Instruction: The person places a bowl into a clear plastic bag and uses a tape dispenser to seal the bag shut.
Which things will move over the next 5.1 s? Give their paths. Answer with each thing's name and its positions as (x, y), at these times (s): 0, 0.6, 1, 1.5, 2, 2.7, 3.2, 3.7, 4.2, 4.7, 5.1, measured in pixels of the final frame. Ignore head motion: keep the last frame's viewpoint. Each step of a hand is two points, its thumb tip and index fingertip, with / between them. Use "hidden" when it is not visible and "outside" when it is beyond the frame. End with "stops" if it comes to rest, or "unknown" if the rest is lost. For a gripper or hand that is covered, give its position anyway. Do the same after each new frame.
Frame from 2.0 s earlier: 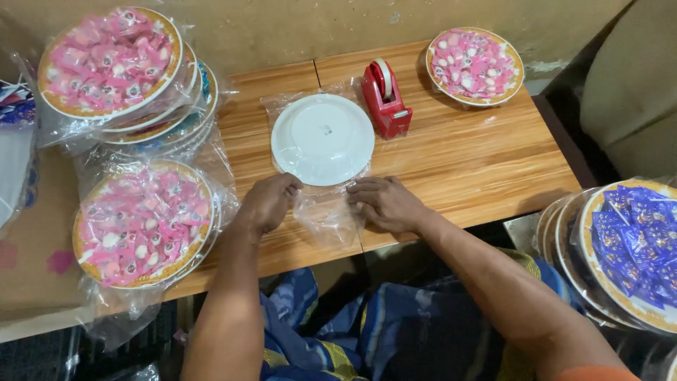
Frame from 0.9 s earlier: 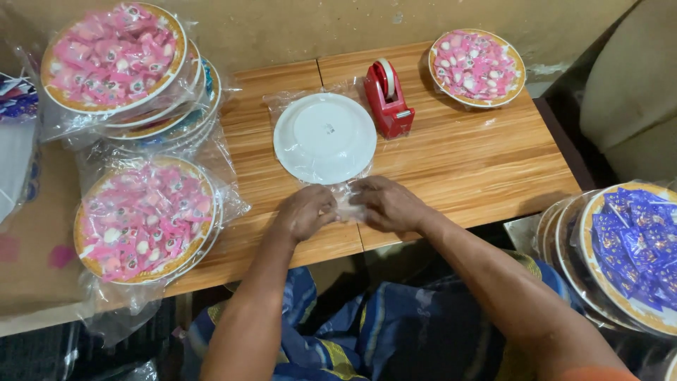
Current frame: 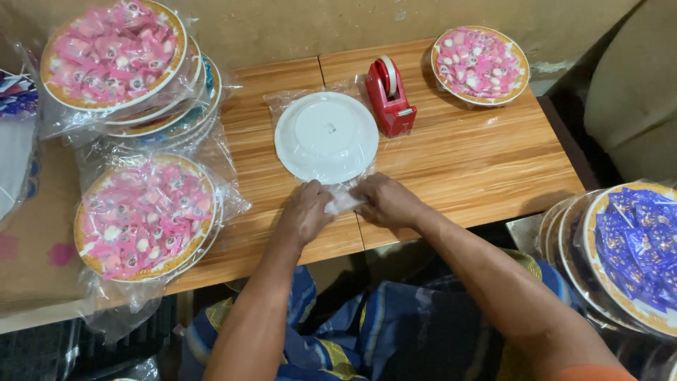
white bowl in clear plastic bag: (327, 139) (327, 140) (329, 142) (330, 149) (331, 151) (331, 153) stops
left hand: (331, 217)/(331, 200) (327, 196)/(334, 194) (332, 206)/(334, 199) (327, 194)/(334, 194) (334, 205)/(330, 200) (329, 196)/(327, 203) (335, 197)/(330, 173) (345, 194)/(331, 178) stops
right hand: (356, 212)/(357, 198) (358, 194)/(357, 189) (353, 202)/(352, 193) (358, 189)/(358, 186) (357, 205)/(358, 189) (358, 190)/(361, 191) (360, 189)/(366, 190) (363, 189)/(366, 189) (366, 186)/(375, 187) (422, 113)/(421, 119) (402, 104)/(403, 112)

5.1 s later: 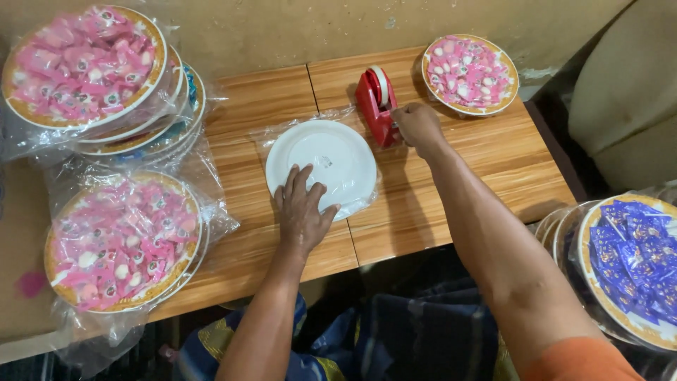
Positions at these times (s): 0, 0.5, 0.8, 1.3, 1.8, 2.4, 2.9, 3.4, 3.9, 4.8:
strip of clear tape: (390, 111) (395, 129) (394, 149) (359, 183) (353, 203) (347, 203) (347, 203) (348, 196) hidden hidden
left hand: (336, 206)/(324, 195) (336, 206)/(324, 193) (336, 206)/(324, 194) (335, 205)/(324, 193) (335, 204)/(324, 193) (336, 205)/(324, 193) (336, 205)/(324, 192) (335, 206)/(324, 192) (329, 225)/(322, 195) (330, 205)/(321, 185)
right hand: (394, 114)/(395, 122) (396, 126)/(399, 131) (405, 140)/(404, 144) (366, 184)/(363, 185) (366, 199)/(355, 199) (363, 209)/(347, 200) (351, 205)/(351, 196) (349, 194)/(362, 192) (354, 184)/(366, 181) (400, 111)/(401, 112)

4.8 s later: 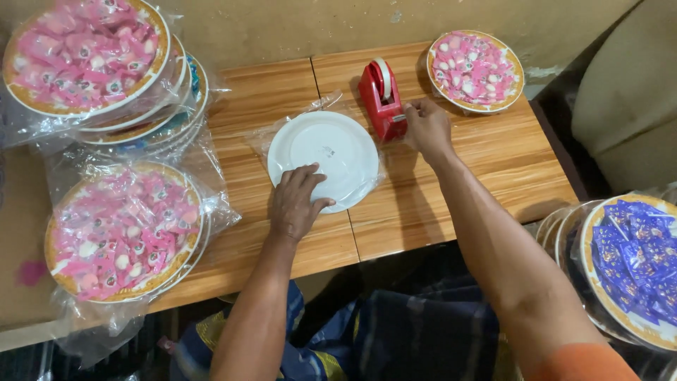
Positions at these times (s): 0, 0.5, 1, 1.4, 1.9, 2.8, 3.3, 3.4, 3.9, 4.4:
strip of clear tape: hidden (396, 118) (393, 148) (339, 198) (333, 201) (330, 198) hidden hidden hidden hidden
left hand: (332, 200)/(323, 180) (333, 202)/(323, 179) (334, 202)/(324, 179) (332, 201)/(323, 179) (331, 200)/(324, 178) (331, 201)/(324, 177) (299, 180)/(307, 161) (295, 181)/(309, 169) (300, 183)/(310, 172) (291, 172)/(290, 166)
right hand: (404, 107)/(405, 108) (397, 115)/(398, 118) (400, 140)/(398, 143) (341, 189)/(347, 203) (341, 205)/(336, 201) (338, 203)/(334, 197) (349, 202)/(334, 183) (349, 204)/(337, 176) (361, 171)/(355, 148) (362, 180)/(359, 149)

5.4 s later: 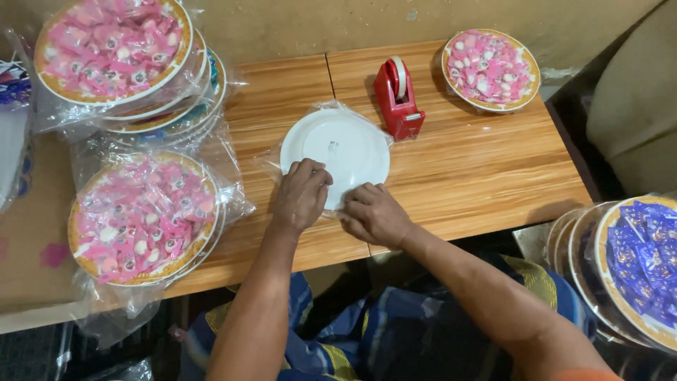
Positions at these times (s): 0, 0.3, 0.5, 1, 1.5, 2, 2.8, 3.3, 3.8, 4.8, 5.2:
strip of clear tape: hidden hidden hidden hidden hidden hidden (413, 130) (362, 167) (346, 186) stops
left hand: (323, 188)/(327, 187) (339, 208)/(327, 201) (337, 200)/(328, 203) (332, 193)/(329, 195) (335, 192)/(344, 182) (335, 192)/(343, 183) (337, 190)/(342, 182) (338, 193)/(341, 181) (340, 192)/(341, 180) (347, 186)/(333, 180) (346, 187)/(333, 179)
right hand: (341, 220)/(351, 215) (353, 195)/(356, 197) (350, 190)/(356, 192) (349, 189)/(359, 192) (351, 185)/(360, 190) (421, 107)/(420, 109) (413, 129)/(411, 132) (379, 161)/(366, 161) (366, 194)/(349, 183) (366, 195)/(354, 182) (369, 196)/(347, 180)

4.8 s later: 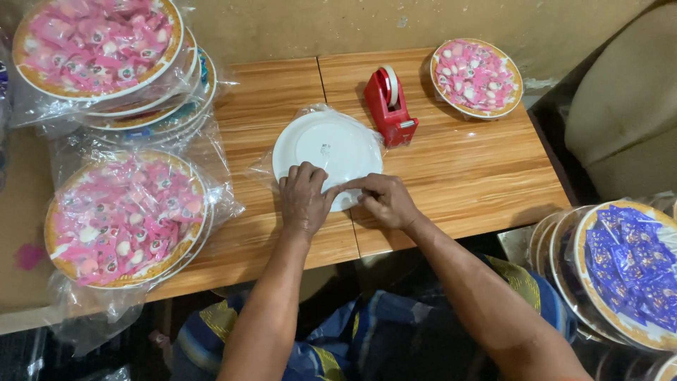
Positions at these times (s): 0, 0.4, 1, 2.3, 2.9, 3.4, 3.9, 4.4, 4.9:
left hand: (339, 188)/(325, 182) (338, 189)/(325, 181) (310, 167)/(306, 155) (314, 181)/(304, 174) (307, 218)/(315, 215) (328, 214)/(317, 217) (331, 201)/(320, 180) (331, 189)/(319, 182) (330, 193)/(319, 182)
right hand: (358, 198)/(346, 184) (361, 198)/(340, 182) (372, 181)/(368, 175) (367, 189)/(354, 147) (349, 223)/(350, 218) (351, 201)/(353, 205) (353, 195)/(358, 197) (353, 194)/(358, 196) (398, 137)/(398, 137)

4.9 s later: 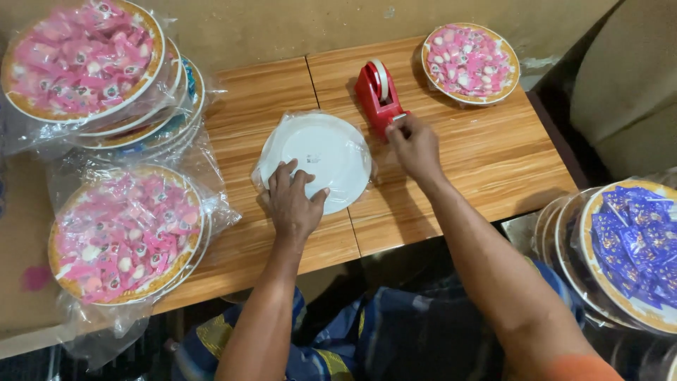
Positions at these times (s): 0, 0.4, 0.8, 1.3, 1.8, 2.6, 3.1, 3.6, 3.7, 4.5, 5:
strip of clear tape: hidden hidden (399, 113) (401, 126) (381, 152) (335, 188) (334, 187) (334, 189) (335, 187) (331, 182) hidden
left hand: (324, 192)/(313, 183) (323, 192)/(314, 183) (325, 192)/(314, 183) (323, 192)/(312, 183) (323, 191)/(312, 182) (323, 190)/(313, 182) (322, 190)/(312, 182) (323, 191)/(313, 183) (323, 191)/(313, 182) (323, 191)/(313, 182) (262, 149)/(265, 158)
right hand: (389, 130)/(390, 130) (406, 106)/(404, 109) (400, 108)/(398, 115) (401, 125)/(400, 131) (389, 145)/(383, 148) (343, 187)/(335, 182) (337, 187)/(336, 182) (338, 181)/(348, 177) (340, 184)/(344, 181) (336, 189)/(325, 174) (368, 161)/(365, 152)

